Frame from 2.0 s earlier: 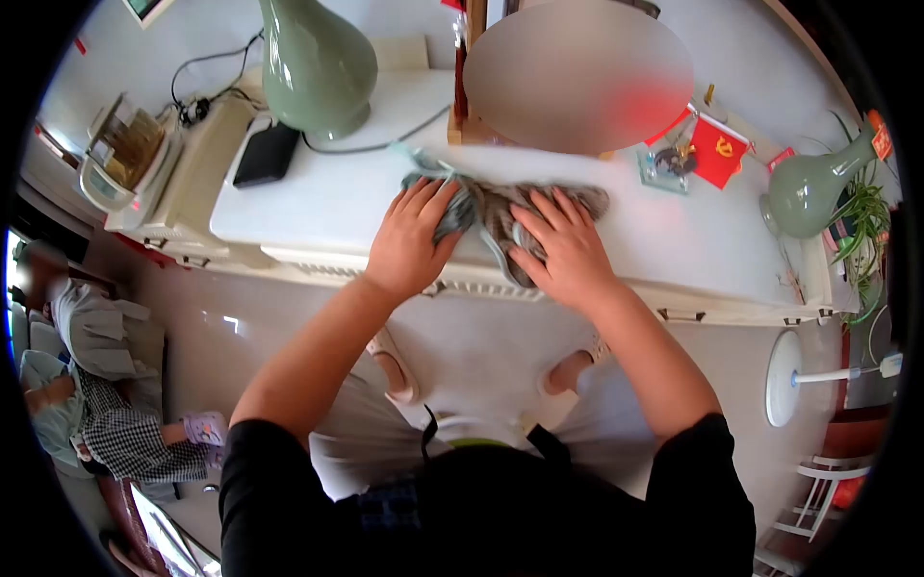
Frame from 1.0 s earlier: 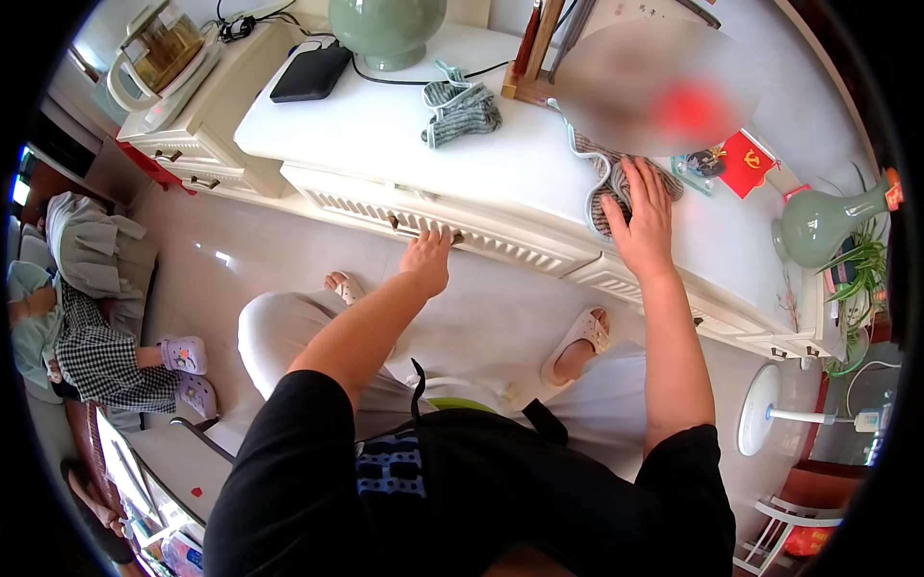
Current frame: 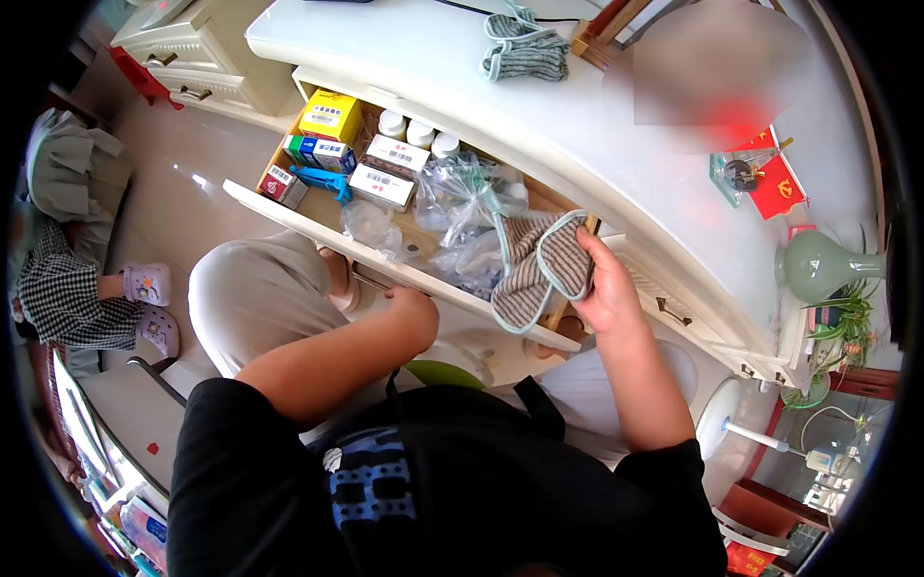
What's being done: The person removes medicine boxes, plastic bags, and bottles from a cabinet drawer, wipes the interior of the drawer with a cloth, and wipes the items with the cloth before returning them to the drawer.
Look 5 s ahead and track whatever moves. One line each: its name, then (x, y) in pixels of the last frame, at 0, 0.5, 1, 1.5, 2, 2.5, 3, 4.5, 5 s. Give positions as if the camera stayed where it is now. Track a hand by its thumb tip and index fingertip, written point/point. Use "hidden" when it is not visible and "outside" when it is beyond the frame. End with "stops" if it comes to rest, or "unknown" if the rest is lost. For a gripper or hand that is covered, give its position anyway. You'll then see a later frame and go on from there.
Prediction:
brown striped cloth: (540, 265) (545, 193) (406, 122) (538, 184) (564, 210) (624, 200) (635, 198) (633, 194) (624, 192)
small crumpled translucent plastic bag: (371, 228) (371, 228) (371, 228) (371, 228) (371, 228) (393, 233) (397, 189) outside outside
left hand: (412, 342)/(416, 318) (467, 367)/(464, 362) (461, 361)/(459, 356) (441, 346)/(455, 334) (448, 298)/(441, 286) (366, 225)/(362, 217) (376, 150)/(392, 154) outside (395, 242)/(378, 231)
right hand: (585, 230)/(569, 224) (552, 167)/(572, 156) (396, 109)/(418, 89) (543, 193)/(556, 168) (577, 206)/(570, 183) (644, 191)/(635, 169) (660, 189)/(651, 166) (652, 189)/(642, 163) (643, 187)/(633, 158)

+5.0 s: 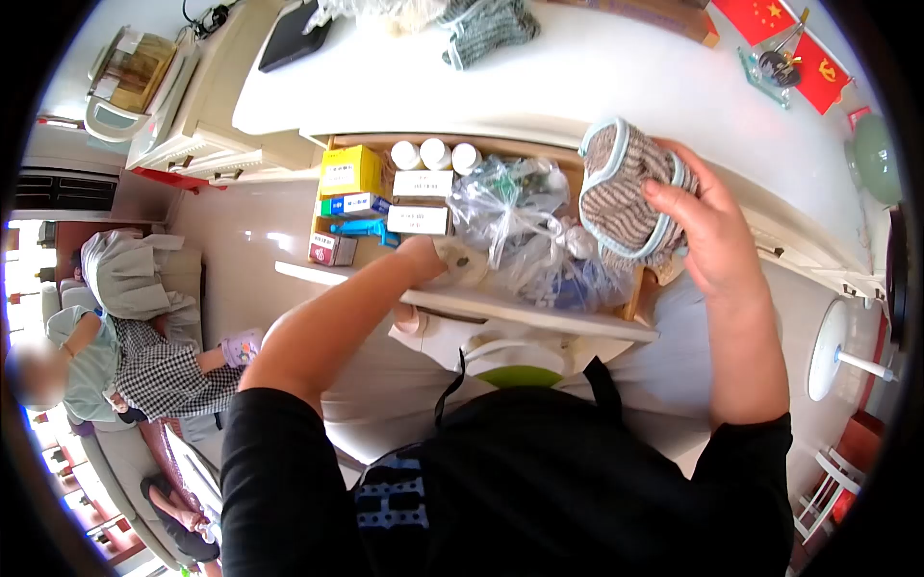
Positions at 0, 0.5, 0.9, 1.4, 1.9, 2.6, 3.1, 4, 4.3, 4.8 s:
brown striped cloth: (632, 192) (650, 189) (669, 198) (667, 202) (600, 217) (608, 230) (616, 222) stops
clear round plastic lid: (461, 263) (458, 268) (529, 69) (557, 60) stops
pair of white medicine boxes: (420, 202) (420, 202) (420, 202) (420, 202) (420, 202) (420, 202) (420, 202) (431, 208) (431, 211) (350, 120)
left hand: (448, 269)/(431, 261) (446, 259)/(444, 257) (513, 79)/(527, 44) (646, 346)/(733, 339) (581, 568)/(628, 546) outside/(570, 555) (380, 392)/(390, 389) (425, 238)/(424, 175) (425, 240)/(425, 185) (344, 181)/(306, 84)
right hand: (652, 181)/(636, 141) (666, 183)/(650, 141) (703, 189)/(682, 141) (698, 192)/(675, 148) (628, 199)/(611, 156) (633, 219)/(610, 167) (643, 214)/(615, 164) (641, 210)/(621, 170) stops

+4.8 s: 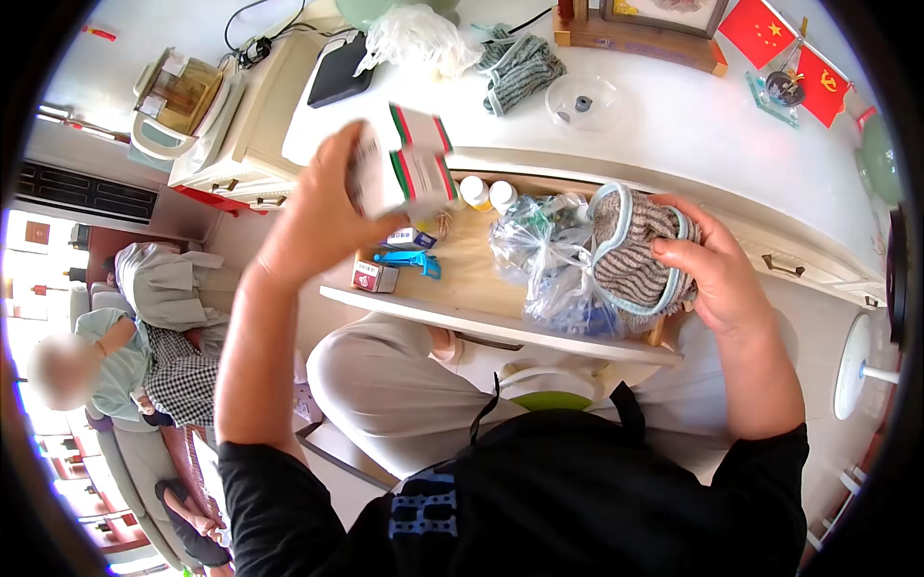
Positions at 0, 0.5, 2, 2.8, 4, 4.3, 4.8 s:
brown striped cloth: (641, 251) (647, 246) (642, 279) hidden (626, 350) (602, 375) (589, 377)
pair of white medicine boxes: (404, 162) (419, 81) (405, 86) stops
pair of white pill bottles, one with a yellow label: (472, 192) (472, 192) (475, 221) (689, 91) (699, 86) stops
white pill bottle: (502, 196) (502, 196) (502, 196) (502, 196) (502, 196) (496, 196) (493, 238)
left hand: (400, 215)/(364, 127) (420, 116)/(392, 42) (461, 247)/(456, 208) (708, 93)/(694, 55) (502, 90)/(508, 79) (505, 211)/(496, 196) (515, 248)/(518, 214)
right hand: (657, 242)/(642, 203) (667, 237)/(653, 199) (651, 290)/(628, 245) (621, 315)/(614, 325) (644, 382)/(615, 342) (628, 394)/(593, 362) (614, 400)/(581, 366)

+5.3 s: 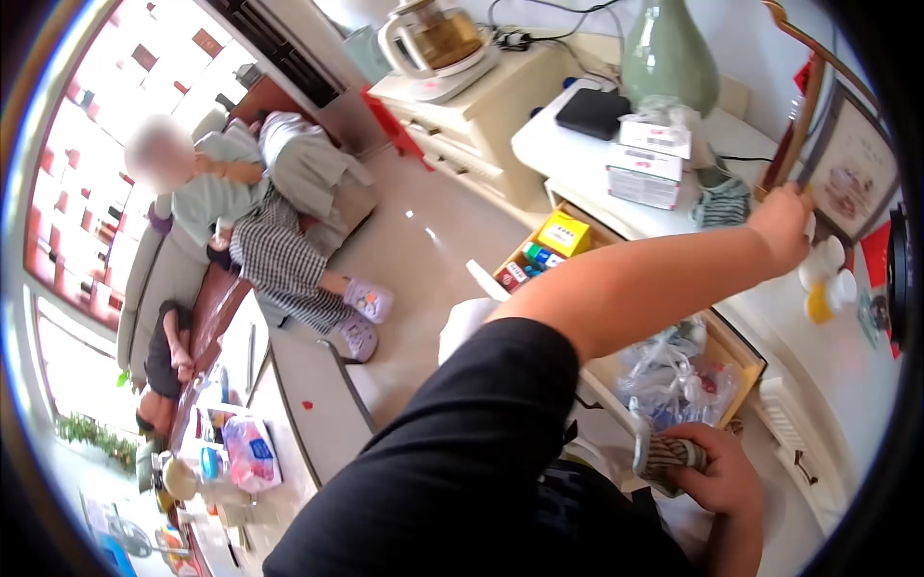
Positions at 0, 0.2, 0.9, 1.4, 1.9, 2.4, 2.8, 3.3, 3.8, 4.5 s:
brown striped cloth: (664, 456) (686, 452) (724, 425) (738, 405) (726, 393) (733, 382) (715, 392) (727, 388) (730, 384) (717, 373)
yellow medicine box: (564, 234) (564, 234) (564, 234) (564, 234) (577, 249) (592, 248) (672, 373) (572, 136) (583, 129) (583, 129)
blue and green Salonpas box: (541, 257) (541, 257) (541, 257) (541, 257) (541, 257) (541, 257) (541, 257) (541, 257) (541, 257) (578, 273)
left hand: (799, 239)/(806, 215) (803, 240)/(808, 216) (574, 279)/(581, 273) (562, 260)/(586, 211) (570, 269)/(584, 219) (593, 252)/(584, 215) (647, 417)/(673, 326) (577, 149)/(548, 92) (555, 190)/(545, 165) (562, 262)/(574, 248)
right hand: (670, 477)/(666, 439) (695, 477)/(691, 440) (763, 444)/(763, 390) (766, 412)/(765, 368) (742, 403)/(748, 359) (755, 380)/(753, 349) (730, 370)/(715, 355) (761, 369)/(740, 352) (767, 373)/(747, 348) (752, 355)/(733, 338)

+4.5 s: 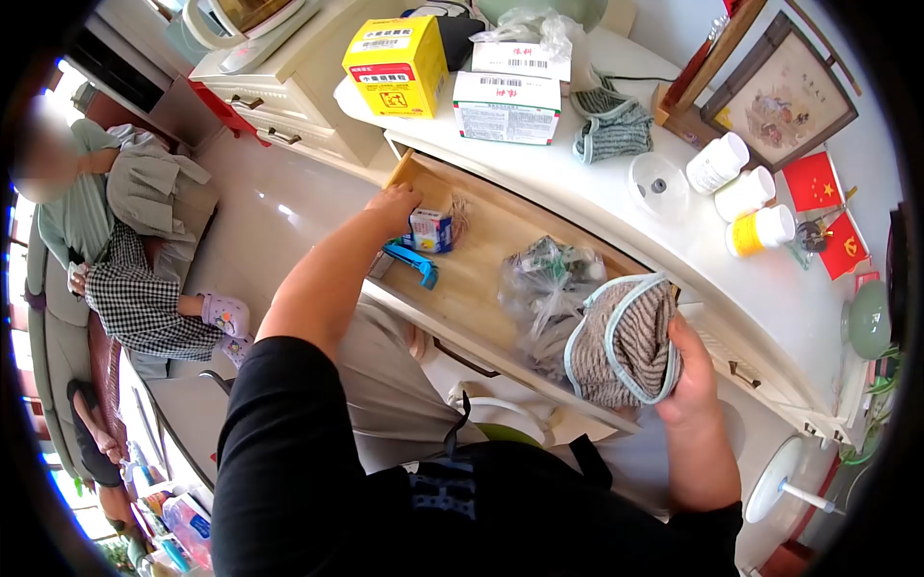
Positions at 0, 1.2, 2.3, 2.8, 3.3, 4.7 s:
brown striped cloth: (625, 343) (569, 374) (612, 360) (635, 377) (618, 396) (605, 399)
blue and green Salonpas box: (427, 231) (568, 266) (565, 299) (579, 338) (574, 343) (593, 176)
left hand: (406, 223)/(417, 204) (525, 317)/(519, 286) (562, 340)/(570, 299) (556, 372)/(583, 334) (563, 375)/(575, 307) (558, 245)/(565, 228)
right hand: (670, 319)/(638, 295) (585, 321)/(583, 292) (621, 320)/(637, 276) (644, 337)/(646, 316) (619, 364)/(627, 337) (622, 340)/(611, 329)

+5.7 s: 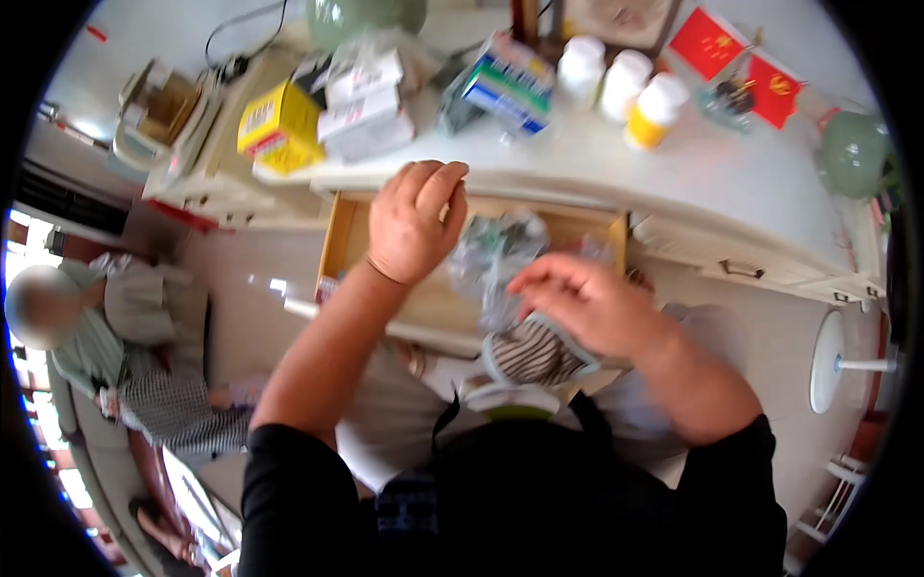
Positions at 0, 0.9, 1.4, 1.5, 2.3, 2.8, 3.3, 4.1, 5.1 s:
brown striped cloth: (534, 352) (529, 347) (540, 352) (547, 354) (720, 292) (723, 286) (652, 320) (635, 299) (530, 308)
blue plastic phone stand: hidden (409, 258) (417, 254) (424, 248) (703, 161) (691, 142) stops
bundled pink cord: hidden (399, 220) (480, 208) (501, 206) (719, 195) (725, 164) stops
small red and white medicine box: hidden hidden hidden hidden hidden hidden (345, 298) (382, 254) (501, 196)
left hand: (455, 185)/(462, 166) (384, 253)/(404, 231) (398, 263)/(403, 251) (425, 274)/(432, 256) (734, 194)/(725, 176) (726, 180)/(700, 153) (360, 284)/(345, 267) (366, 254)/(370, 248) (489, 234)/(448, 139)
right hand: (529, 295)/(516, 292) (525, 297)/(515, 301) (529, 304)/(520, 299) (526, 305)/(520, 277) (728, 251)/(766, 199) (737, 248)/(748, 221) (666, 273)/(661, 251) (671, 221)/(640, 223) (528, 297)/(528, 287)

